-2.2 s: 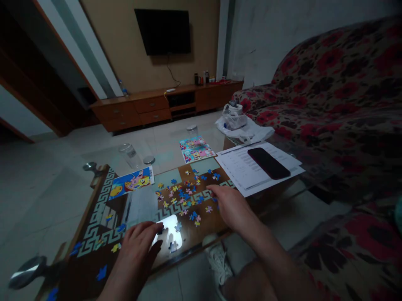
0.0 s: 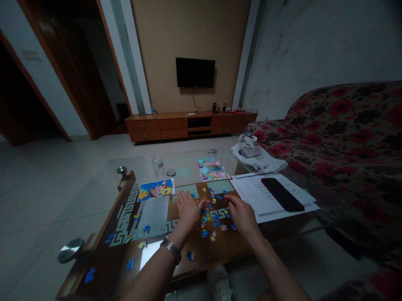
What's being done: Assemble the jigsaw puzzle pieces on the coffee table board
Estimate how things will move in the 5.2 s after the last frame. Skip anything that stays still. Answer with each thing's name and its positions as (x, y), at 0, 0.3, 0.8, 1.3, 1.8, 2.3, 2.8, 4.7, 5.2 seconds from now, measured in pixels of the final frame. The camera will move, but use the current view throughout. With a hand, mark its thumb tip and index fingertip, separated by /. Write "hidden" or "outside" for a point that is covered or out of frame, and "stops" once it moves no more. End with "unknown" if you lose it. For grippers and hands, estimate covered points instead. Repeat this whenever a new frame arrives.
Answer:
left hand: (203, 199)/(186, 191) (207, 200)/(194, 190) (216, 196)/(208, 184) (203, 213)/(192, 199) (209, 217)/(205, 203) (223, 272)/(212, 235) (231, 281)/(217, 237) (72, 277)/(87, 267) unknown
right hand: (231, 202)/(223, 197) (231, 202)/(223, 197) (236, 200)/(227, 195) (235, 223)/(227, 210) (237, 218)/(226, 210) (224, 236)/(213, 223) (232, 238)/(223, 227) (126, 249)/(120, 257) (149, 220)/(145, 222)

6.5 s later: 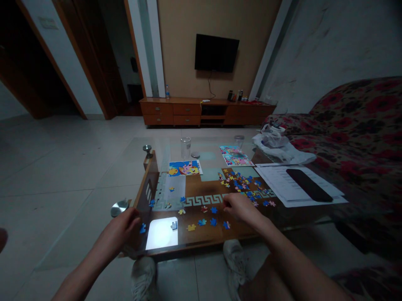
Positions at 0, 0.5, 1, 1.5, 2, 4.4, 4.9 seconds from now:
left hand: (140, 218)/(139, 221) (139, 219)/(137, 222) (139, 219)/(137, 223) (139, 220)/(137, 224) (139, 220)/(137, 224) (133, 232)/(141, 226) (137, 230)/(141, 225)

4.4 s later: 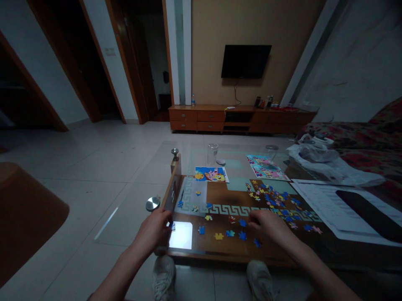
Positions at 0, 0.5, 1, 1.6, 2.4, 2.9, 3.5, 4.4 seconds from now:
light blue puzzle piece: (180, 204) (180, 204) (180, 204) (180, 204) (182, 199) (185, 196) stops
left hand: (166, 228)/(171, 225) (168, 228)/(172, 224) (180, 208)/(178, 205) (172, 205)/(176, 202) (183, 201)/(185, 198) (185, 200)/(186, 193) stops
right hand: (253, 223)/(253, 227) (252, 223)/(253, 227) (250, 223)/(249, 226) (252, 222)/(250, 226) (249, 220)/(246, 224) (233, 205)/(230, 210) (200, 193)/(197, 188) (218, 202)/(213, 201)

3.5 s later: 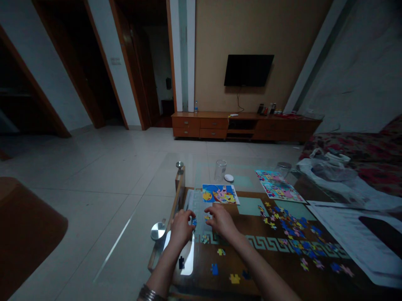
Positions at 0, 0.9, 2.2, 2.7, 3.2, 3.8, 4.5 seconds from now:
blue puzzle piece: (222, 239) (222, 239) (222, 239) (222, 239) (225, 240) (226, 237) (222, 227)
left hand: (191, 228)/(193, 219) (190, 227)/(192, 220) (187, 230)/(191, 227) stops
right hand: (210, 221)/(206, 213) (230, 233)/(224, 231) (234, 237)/(225, 235) (231, 242)/(225, 239) (233, 242)/(221, 237) (232, 240)/(229, 237) (223, 225)/(223, 227)

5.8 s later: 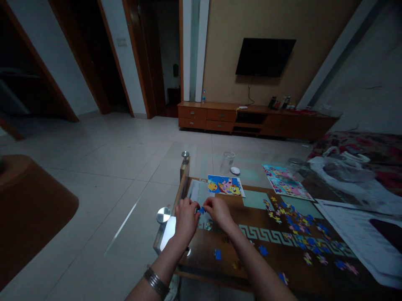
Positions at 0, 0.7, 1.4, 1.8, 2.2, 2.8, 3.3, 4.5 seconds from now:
left hand: (197, 212)/(199, 209) (197, 212)/(199, 209) (197, 212)/(199, 209) (197, 213)/(199, 209) (198, 213)/(200, 209) (198, 213)/(200, 209) (195, 214)/(200, 209) (193, 221)/(202, 214)

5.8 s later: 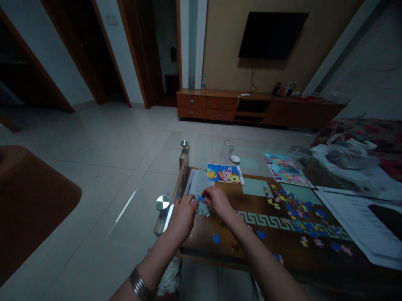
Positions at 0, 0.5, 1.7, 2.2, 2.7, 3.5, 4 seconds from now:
light blue puzzle piece: (198, 198) (198, 198) (200, 198) (197, 199) (200, 199) (206, 199) (207, 199)
left hand: (191, 209)/(200, 201) (192, 208)/(200, 201) (196, 206)/(202, 200) (196, 201)/(197, 197) (198, 202)/(200, 198) (212, 204)/(210, 200) (213, 201)/(210, 202)

